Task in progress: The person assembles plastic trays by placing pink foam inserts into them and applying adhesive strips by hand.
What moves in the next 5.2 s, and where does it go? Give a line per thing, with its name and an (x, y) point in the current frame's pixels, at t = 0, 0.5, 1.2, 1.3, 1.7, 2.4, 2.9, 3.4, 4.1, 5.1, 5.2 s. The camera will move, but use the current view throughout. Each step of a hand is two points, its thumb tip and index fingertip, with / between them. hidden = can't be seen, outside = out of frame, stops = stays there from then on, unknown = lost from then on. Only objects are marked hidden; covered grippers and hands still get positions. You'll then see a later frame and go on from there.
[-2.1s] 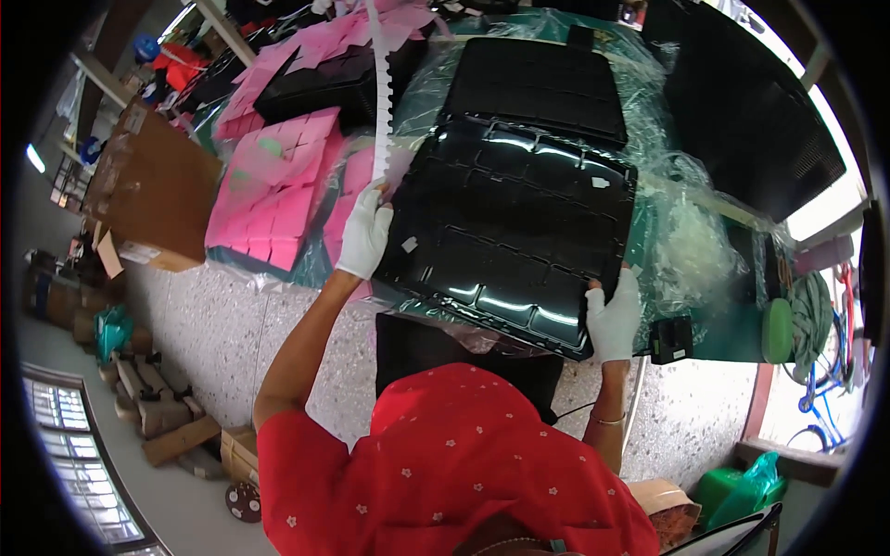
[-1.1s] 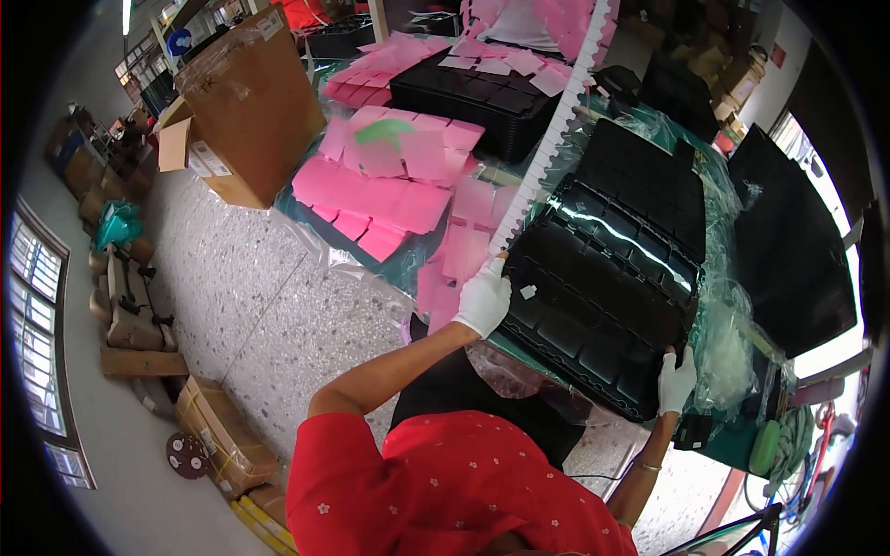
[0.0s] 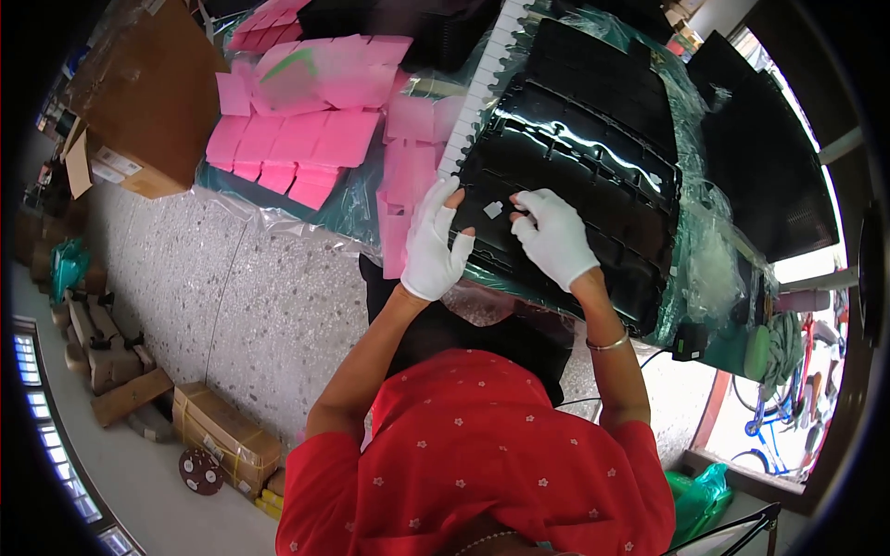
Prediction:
left hand: (472, 230)/(462, 192) (490, 239)/(489, 194) (490, 248)/(505, 203) (488, 255)/(503, 209) (491, 265)/(492, 208) (494, 265)/(503, 203) (490, 272)/(503, 220) (479, 271)/(482, 214) (461, 242)/(472, 199) (646, 181)/(647, 176) (645, 181)/(647, 177)
right hand: (523, 216)/(518, 199) (505, 214)/(510, 209) (519, 218)/(511, 210) (517, 220)/(510, 210) (505, 222)/(506, 213) (524, 225)/(514, 213) (521, 225)/(508, 213) (502, 222)/(504, 216) (706, 274)/(711, 266) (652, 203)/(658, 192) (653, 203)/(660, 191)

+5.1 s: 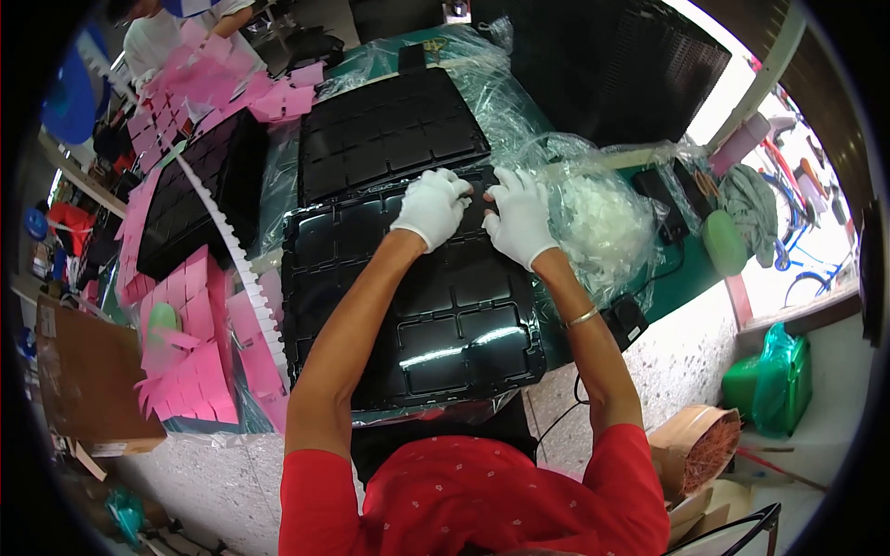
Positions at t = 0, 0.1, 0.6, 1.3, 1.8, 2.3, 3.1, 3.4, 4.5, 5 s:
pink foam insert sheet: (257, 347) (257, 347) (257, 347) (257, 347) (257, 347) (257, 347) (257, 347) (257, 347) (257, 347) (314, 349)
left hand: (465, 202)/(465, 193) (464, 202)/(467, 194) (455, 208)/(454, 201) (464, 209)/(464, 192) (457, 212)/(456, 203) (454, 219)/(459, 204) (475, 246)/(465, 212) (468, 249)/(458, 217) (391, 367)/(395, 344) (293, 329)/(250, 298)
right hand: (489, 214)/(489, 197) (489, 214)/(489, 196) (480, 208)/(474, 200) (480, 205)/(479, 196) (479, 206)/(475, 199) (476, 201)/(472, 197) (477, 200)/(475, 197) (467, 209)/(467, 209) (574, 271)/(568, 255) (422, 303)/(417, 268)

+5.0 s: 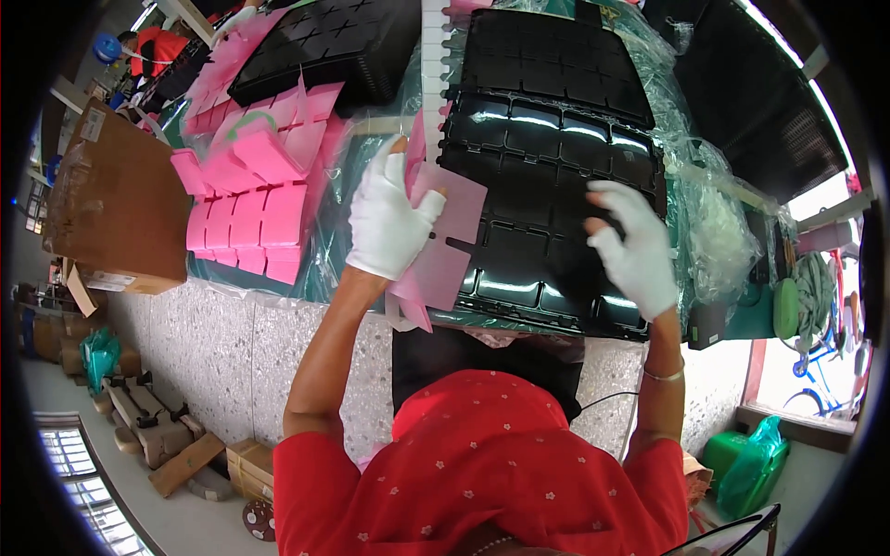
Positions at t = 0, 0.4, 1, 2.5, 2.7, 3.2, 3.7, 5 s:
pink foam insert sheet: (434, 229) (427, 222) (380, 182) stops
long white strip of adhesive tabs: (432, 76) (432, 76) (401, 101) (369, 104) (440, 43) (417, 89) stops
small white adhesive tab: hidden hidden hidden (407, 221) (505, 228) (636, 271) (623, 294) hidden
left hand: (432, 196)/(398, 144) (409, 224)/(384, 175) (339, 273)/(319, 205) (400, 176)/(405, 174) (417, 191)/(408, 177) (497, 226)/(526, 209) (570, 289)/(588, 277) (593, 335)/(616, 302)
right hand: (593, 224)/(599, 191) (460, 156)/(448, 149) (334, 295)/(327, 255) (427, 227)/(425, 223) (521, 237)/(519, 239) (648, 282)/(645, 281) (637, 294)/(636, 297) (642, 293)/(637, 280)

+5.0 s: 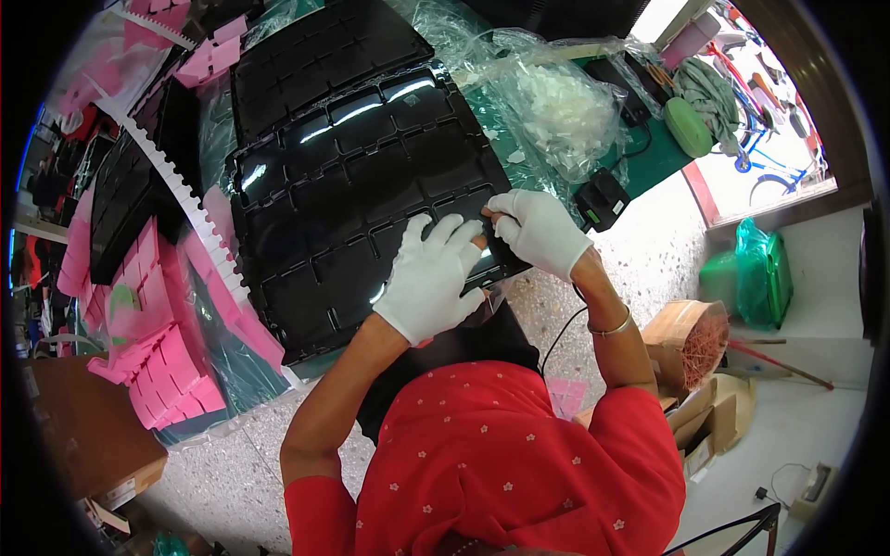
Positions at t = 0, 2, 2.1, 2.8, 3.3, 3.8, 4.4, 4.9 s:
pink foam insert sheet: (222, 275) (222, 275) (222, 275) (222, 275) (222, 275) (248, 285) (227, 298) (218, 302)
left hand: (478, 291)/(478, 247) (481, 295)/(474, 256) (482, 295)/(474, 256) (476, 297)/(464, 269) (238, 332)/(199, 327) (247, 337)/(235, 325) (228, 340)/(240, 317) (220, 358)/(226, 332)
right hand: (502, 220)/(491, 210) (492, 234)/(487, 221) (491, 234)/(487, 221) (569, 132)/(573, 129) (368, 286)/(353, 257) (263, 261)/(265, 233) (197, 314)/(192, 301) (227, 360)/(208, 344)

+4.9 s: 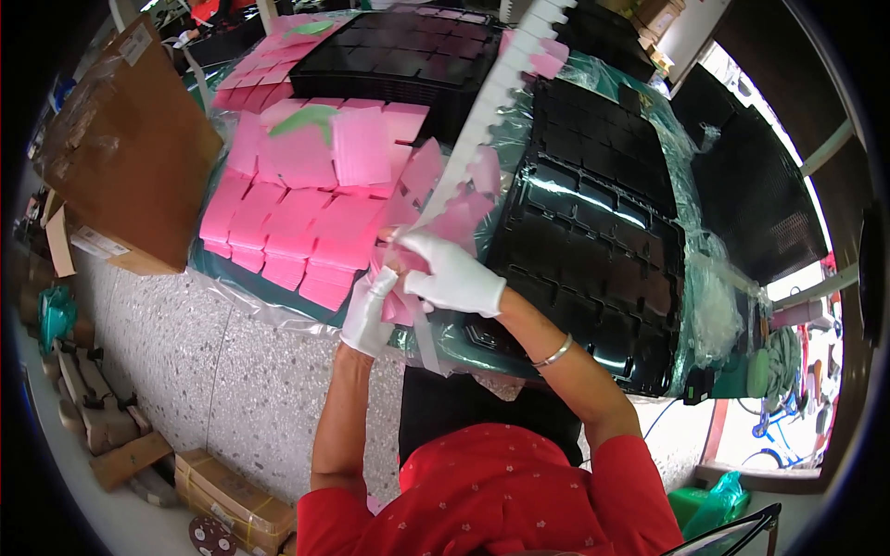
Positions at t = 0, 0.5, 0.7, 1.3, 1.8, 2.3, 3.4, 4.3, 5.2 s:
pink foam insert sheet: (434, 229) (433, 229) (428, 231) (427, 258) (440, 300) (499, 273) (605, 253) (679, 230) (757, 281)
long white strip of adhesive tabs: (480, 125) (511, 103) (530, 97) (563, 139) (561, 80) stops
left hand: (386, 268)/(400, 253) (407, 279)/(423, 271) (396, 278)/(408, 273) (361, 316)/(378, 300) (378, 354)/(408, 332) (480, 391)/(472, 333) (609, 193)/(614, 156) (608, 230)/(607, 192) (724, 300)/(727, 288)
right hand: (409, 280)/(389, 248) (466, 211)/(461, 211) (489, 203)/(491, 200) (489, 261)/(490, 235) (538, 278)/(495, 280) (558, 268)/(543, 252) (694, 256)/(628, 241) (765, 243)/(765, 224) (804, 286)/(795, 260)

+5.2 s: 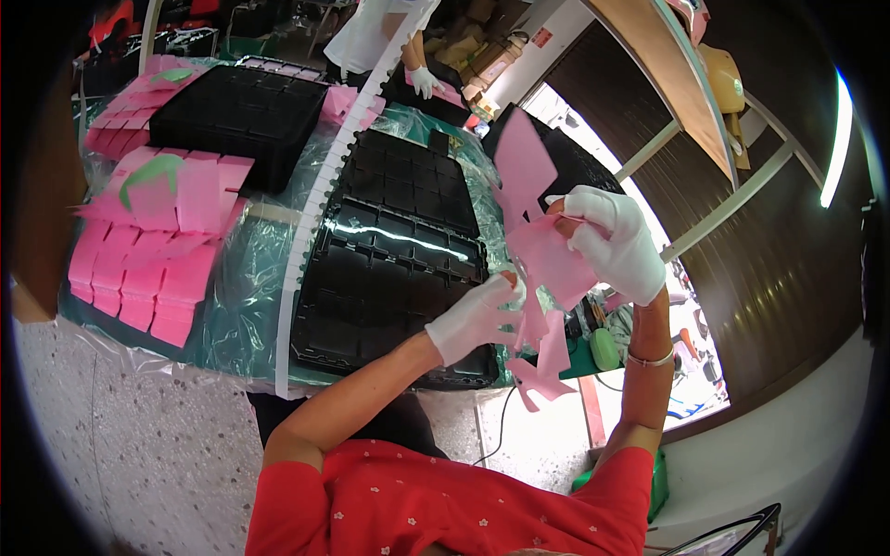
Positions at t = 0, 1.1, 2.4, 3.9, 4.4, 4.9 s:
pink foam insert sheet: (545, 257) (586, 293) (471, 232) (460, 209) (457, 200) (427, 185)
left hand: (513, 278)/(522, 273) (525, 334)/(556, 351) (392, 226)/(397, 222) (388, 189)/(388, 178) (390, 165)/(393, 158) (356, 152)/(359, 150)
right hand: (580, 239)/(561, 222) (632, 224)/(621, 213) (568, 235)/(558, 230) (541, 221)/(531, 217) (528, 217)/(522, 212) (489, 200)/(484, 195)

